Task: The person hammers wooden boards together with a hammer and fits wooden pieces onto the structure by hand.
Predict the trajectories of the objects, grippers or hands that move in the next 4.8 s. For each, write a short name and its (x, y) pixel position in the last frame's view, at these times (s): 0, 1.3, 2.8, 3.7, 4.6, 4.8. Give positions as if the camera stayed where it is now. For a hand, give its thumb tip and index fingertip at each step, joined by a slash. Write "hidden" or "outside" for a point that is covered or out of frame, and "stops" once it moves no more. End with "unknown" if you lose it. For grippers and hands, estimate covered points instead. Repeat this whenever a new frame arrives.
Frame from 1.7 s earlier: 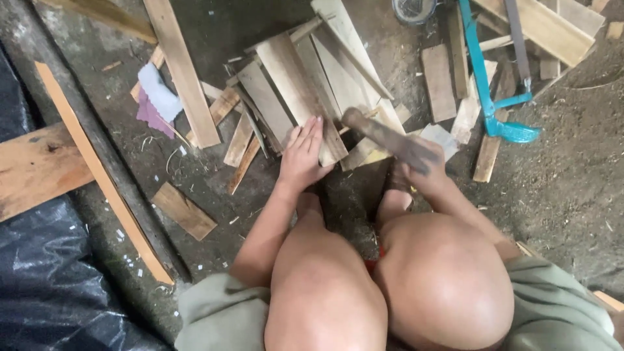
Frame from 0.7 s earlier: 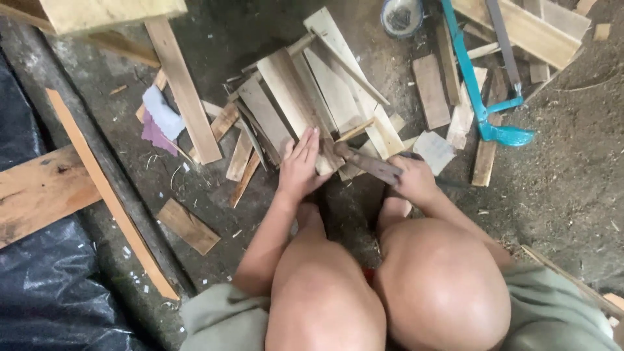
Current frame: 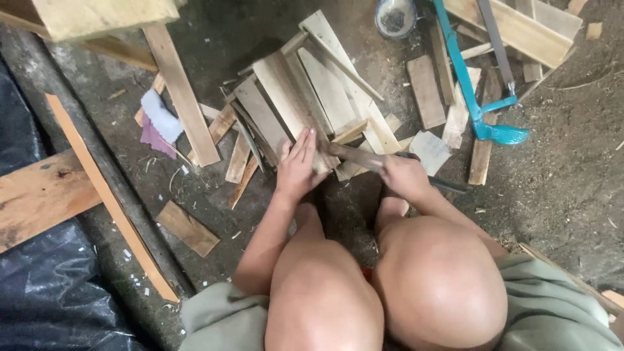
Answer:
claw hammer with dark grip: (392, 168) (440, 154) (469, 149) stops
nailed wooden slat frame: (302, 99) (304, 105) (293, 90) (287, 133) (278, 138) (274, 138)
left hand: (327, 173)/(314, 132) (322, 180)/(322, 149) (248, 157)/(239, 126) (220, 146)/(221, 110) (308, 174)/(319, 117) (316, 166)/(322, 118)
right hand: (379, 170)/(388, 168) (433, 155)/(441, 155) (354, 98)/(356, 47) (361, 149)/(351, 94) (350, 168)/(344, 108) (341, 176)/(334, 117)

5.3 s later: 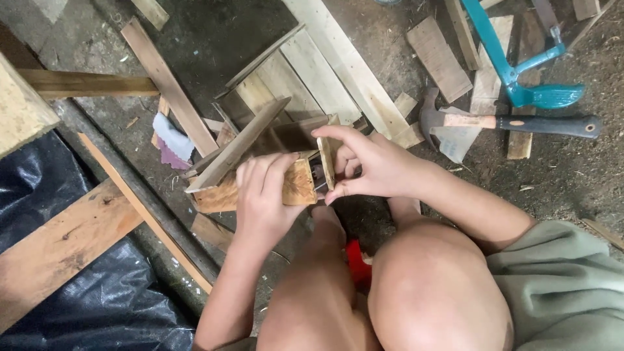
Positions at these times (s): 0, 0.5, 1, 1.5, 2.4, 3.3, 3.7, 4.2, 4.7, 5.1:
nailed wooden slat frame: (263, 164) (259, 166) (261, 167) (261, 169) (271, 159) (281, 151) (284, 152) (301, 151) stops
small metal nail: (322, 196) (316, 198) (316, 198) (315, 201) (338, 187) (356, 168) (360, 169) (377, 158) (383, 150) (383, 150)
left hand: (313, 189)/(297, 155) (304, 192)/(288, 159) (304, 195)/(289, 160) (304, 197)/(288, 160) (331, 194)/(315, 159) (351, 167)/(350, 170) (359, 171)/(356, 174) (373, 192)/(366, 151) (346, 177)/(352, 126) (347, 176)/(351, 126)
right hand: (327, 201)/(316, 131) (322, 209)/(313, 142) (323, 206)/(312, 139) (322, 213)/(313, 141) (343, 204)/(333, 133) (360, 180)/(353, 109) (363, 183)/(356, 113) (380, 168)/(374, 103) (385, 157)/(386, 107) (370, 158)/(383, 110)

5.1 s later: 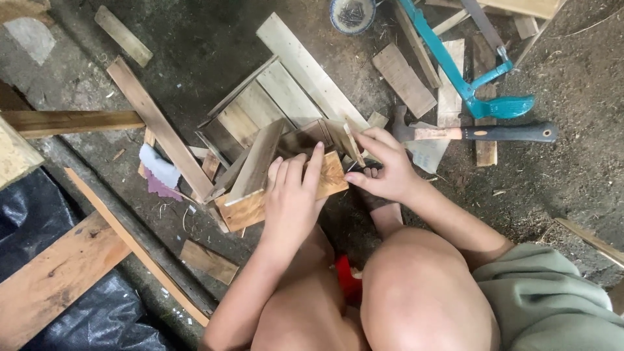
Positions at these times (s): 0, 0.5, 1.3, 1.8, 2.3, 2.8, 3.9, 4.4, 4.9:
nailed wooden slat frame: (281, 173) (280, 172) (275, 170) (276, 179) (276, 182) (257, 195) (266, 196) (262, 195) (260, 195)
small metal nail: (352, 167) hidden hidden (316, 197) (260, 205) (253, 212) (265, 218) (255, 219) (251, 218)
left hand: (323, 193)/(320, 147) (324, 188)/(320, 146) (302, 173)/(309, 148) (263, 196)/(253, 169) (274, 189)/(241, 160) (248, 219)/(252, 214) (253, 218)/(261, 216) (248, 222)/(253, 219) (238, 220)/(244, 214)
right hand: (341, 174)/(349, 130) (349, 164)/(356, 161) (359, 172)/(371, 86) (326, 205)/(303, 132) (281, 216)/(249, 156) (274, 219)/(239, 165) (297, 214)/(259, 171) (287, 215)/(250, 169) (288, 216)/(251, 168)

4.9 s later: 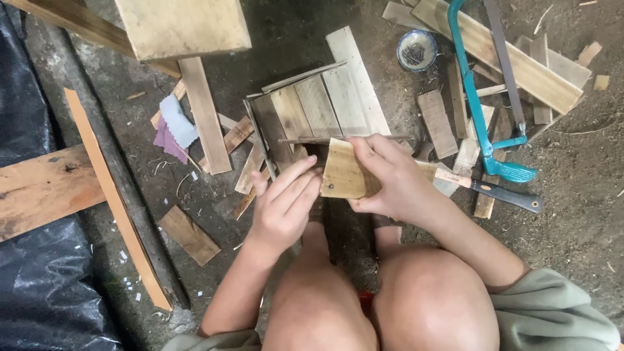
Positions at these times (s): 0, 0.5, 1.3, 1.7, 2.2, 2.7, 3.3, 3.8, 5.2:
nailed wooden slat frame: (341, 169) (343, 170) (345, 179) (346, 182) (354, 182) (349, 184) (347, 185) (349, 187) (356, 173)
small metal nail: (331, 185) (333, 186) (344, 189) (348, 193) (358, 190) (347, 193) (344, 198) (348, 203) hidden
left hand: (317, 183)/(325, 180) (327, 186)/(333, 180) (332, 191)/(338, 187) (333, 196)/(337, 194) (339, 192)/(348, 189) (335, 196)/(338, 186) (329, 202)/(336, 197) (334, 208)/(340, 201) (357, 190)/(356, 188)
right hand: (349, 198)/(343, 141) (343, 196)/(346, 139) (344, 205)/(352, 139) (350, 208)/(357, 140) (353, 208)/(367, 137) (348, 205)/(363, 140) (348, 211)/(356, 146) (348, 215)/(356, 147) (340, 199)/(355, 137)

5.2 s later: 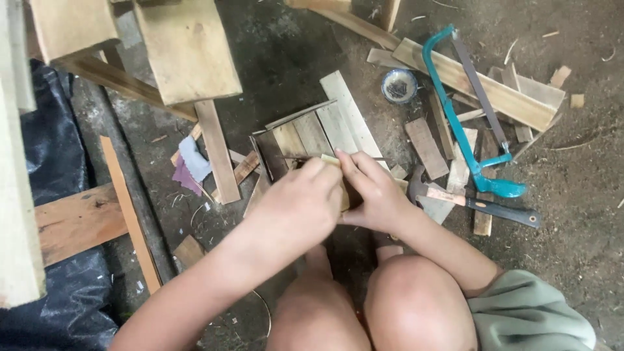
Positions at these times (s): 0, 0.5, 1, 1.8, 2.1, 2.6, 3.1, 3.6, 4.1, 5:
nailed wooden slat frame: (339, 185) (337, 180) (335, 175) (364, 178) (367, 176) (315, 201) (318, 211) (321, 191) (334, 178) (335, 164)
left hand: (333, 194)/(334, 194) (369, 183)/(366, 183) (218, 206)/(218, 203) (333, 202)/(327, 164) (334, 210)/(318, 164) (338, 240)/(311, 191) (369, 244)/(332, 198) (344, 223)/(323, 181) (342, 204)/(323, 170) (308, 184)/(286, 162)
right hand: (328, 210)/(334, 154) (338, 201)/(342, 145) (358, 193)/(359, 139) (387, 193)/(390, 143) (417, 192)/(416, 133) (373, 239)/(358, 168) (392, 235)/(375, 169) (368, 224)/(358, 167) (366, 202)/(349, 153) (322, 190)/(305, 164)

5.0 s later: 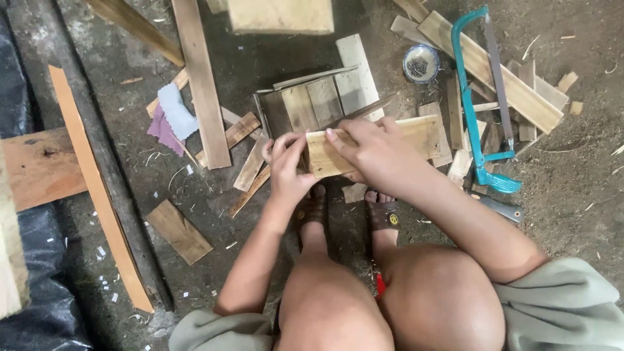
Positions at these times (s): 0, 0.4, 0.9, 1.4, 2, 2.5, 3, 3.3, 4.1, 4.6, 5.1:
nailed wooden slat frame: (366, 144) (358, 144) (357, 142) (357, 144) (355, 131) (351, 125) (364, 140) (364, 138) (362, 139) (368, 135) (379, 123)
left hand: (325, 162)/(307, 135) (319, 173)/(295, 130) (315, 173)/(297, 129) (313, 175)/(295, 131) (309, 152)/(296, 117) (299, 146)/(293, 112) (322, 162)/(314, 127) (323, 160)/(317, 123) (318, 167)/(308, 132) (328, 162)/(319, 127) (346, 150)/(326, 105)
right hand: (349, 173)/(335, 141) (320, 177)/(320, 134) (321, 172)/(320, 132) (320, 175)/(318, 134) (313, 165)/(312, 124) (451, 58)/(448, 55) (421, 83)/(415, 73) (423, 81)/(421, 69) (442, 62)/(444, 56) (451, 57)/(459, 38) (330, 122)/(324, 110)

